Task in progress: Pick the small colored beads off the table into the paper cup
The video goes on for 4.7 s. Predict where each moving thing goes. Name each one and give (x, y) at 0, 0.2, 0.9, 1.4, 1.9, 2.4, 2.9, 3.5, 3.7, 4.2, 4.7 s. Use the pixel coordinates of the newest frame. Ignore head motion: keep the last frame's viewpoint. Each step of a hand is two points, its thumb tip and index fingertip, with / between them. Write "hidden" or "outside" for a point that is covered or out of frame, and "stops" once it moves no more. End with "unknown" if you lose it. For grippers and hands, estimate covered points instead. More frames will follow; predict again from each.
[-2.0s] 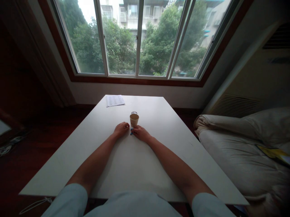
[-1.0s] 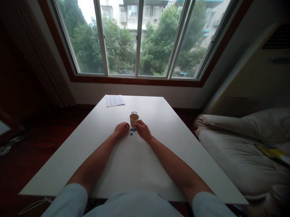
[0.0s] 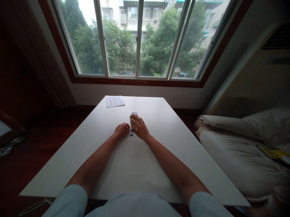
small colored bead: hidden hidden hidden (135, 129) (135, 129) (134, 127) (134, 126) (136, 123) (137, 122) (137, 120) (136, 118)
small colored bead: hidden hidden hidden hidden (131, 129) (131, 129) (131, 128) (131, 126) (131, 126) (130, 125) (130, 123)
right hand: (133, 127)/(131, 120) (133, 127)/(131, 121) (134, 133)/(133, 129) (135, 132)/(133, 130) (135, 131)/(135, 130) (135, 129)/(135, 129) (136, 129)/(135, 129) (137, 126)/(134, 125) (138, 126)/(135, 121) (137, 125)/(137, 119) (136, 126)/(136, 118)

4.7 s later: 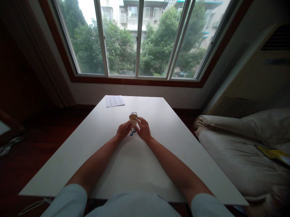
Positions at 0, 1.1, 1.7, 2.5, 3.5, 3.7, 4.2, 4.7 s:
small colored bead: (130, 123) (130, 121) (134, 122) (135, 119) hidden hidden hidden hidden
left hand: (132, 125)/(132, 126) (131, 123)/(132, 121) (135, 125)/(136, 124) (134, 125)/(137, 119) (135, 127)/(136, 117) (135, 127)/(136, 118) (130, 124)/(131, 119) (129, 124)/(131, 120)
right hand: (136, 126)/(136, 118) (135, 127)/(134, 120) (136, 127)/(134, 121) (137, 126)/(136, 119) (138, 125)/(137, 119) (139, 125)/(137, 124) (133, 133)/(132, 131) (133, 135)/(131, 132)

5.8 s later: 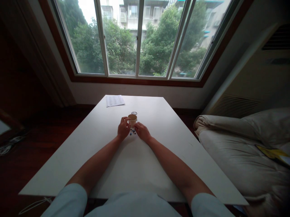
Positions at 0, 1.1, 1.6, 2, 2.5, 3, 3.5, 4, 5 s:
small blue bead: (134, 125) (136, 120) (135, 117) hidden hidden hidden hidden hidden hidden
right hand: (136, 128)/(134, 128) (137, 125)/(135, 119) (135, 125)/(135, 117) (135, 125)/(134, 117) (138, 125)/(134, 118) (137, 125)/(134, 118) (138, 124)/(134, 118) (136, 126)/(135, 118) (132, 134)/(130, 132)

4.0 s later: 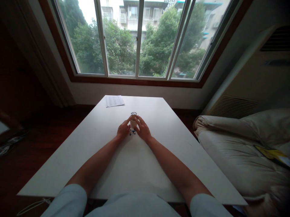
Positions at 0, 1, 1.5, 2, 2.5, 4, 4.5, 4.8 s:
small colored bead: hidden (130, 132) (131, 130) (133, 127) (134, 123) (135, 119) hidden hidden
left hand: (129, 126)/(131, 116) (125, 125)/(127, 122) (126, 125)/(128, 123) (127, 125)/(129, 125) (131, 128)/(131, 128) (135, 133)/(137, 131) stops
right hand: (136, 126)/(135, 118) (131, 135)/(129, 133) (133, 133)/(132, 133) (135, 130)/(133, 130) (136, 126)/(133, 123) (136, 125)/(135, 119) stops

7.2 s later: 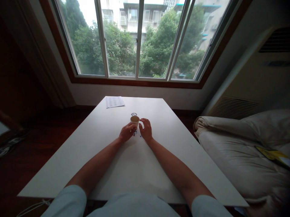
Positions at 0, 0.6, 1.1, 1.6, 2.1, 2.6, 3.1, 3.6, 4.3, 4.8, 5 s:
small colored bead: (135, 127) (133, 124) (132, 122) (134, 122) (135, 120) hidden hidden hidden hidden hidden hidden
small colored bead: hidden hidden hidden hidden hidden hidden (133, 134) (133, 132) (134, 128) (134, 126) (134, 126)
left hand: (135, 129)/(136, 129) (134, 126)/(135, 126) (132, 125)/(134, 125) (133, 126)/(136, 124) (135, 127)/(136, 120) (134, 126)/(136, 120) (129, 125)/(131, 122) (131, 128)/(131, 127) stops
right hand: (141, 124)/(139, 120) (139, 125)/(137, 124) (140, 125)/(138, 124) (140, 125)/(138, 124) (140, 125)/(138, 124) (140, 125)/(138, 125) (134, 134)/(133, 133) (134, 134)/(134, 134) (135, 132)/(134, 132) (136, 130)/(134, 130) (137, 129)/(134, 130)

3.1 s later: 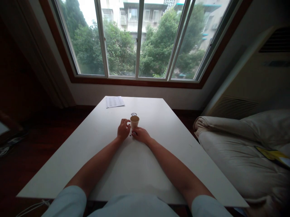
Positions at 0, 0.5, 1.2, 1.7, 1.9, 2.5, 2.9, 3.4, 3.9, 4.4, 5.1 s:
small colored bead: (132, 134) (133, 132) (134, 128) (134, 126) (134, 126) (135, 124) (135, 123) (136, 120) hidden hidden hidden
left hand: (129, 125)/(130, 122) (130, 128)/(131, 127) (131, 128)/(132, 128) (131, 128)/(132, 129) (131, 128)/(132, 130) (131, 129)/(132, 130) (132, 129)/(132, 130) (132, 129)/(133, 130) (132, 129)/(133, 130) (131, 128)/(131, 130) (128, 127)/(129, 128)
right hand: (133, 134)/(133, 133) (134, 134)/(133, 134) (135, 132)/(134, 132) (135, 130)/(133, 130) (136, 129)/(134, 130) (137, 127)/(134, 126) (137, 128)/(134, 124) (137, 126)/(136, 120) (136, 127)/(134, 123) (133, 133)/(132, 132) (136, 132)/(135, 131)

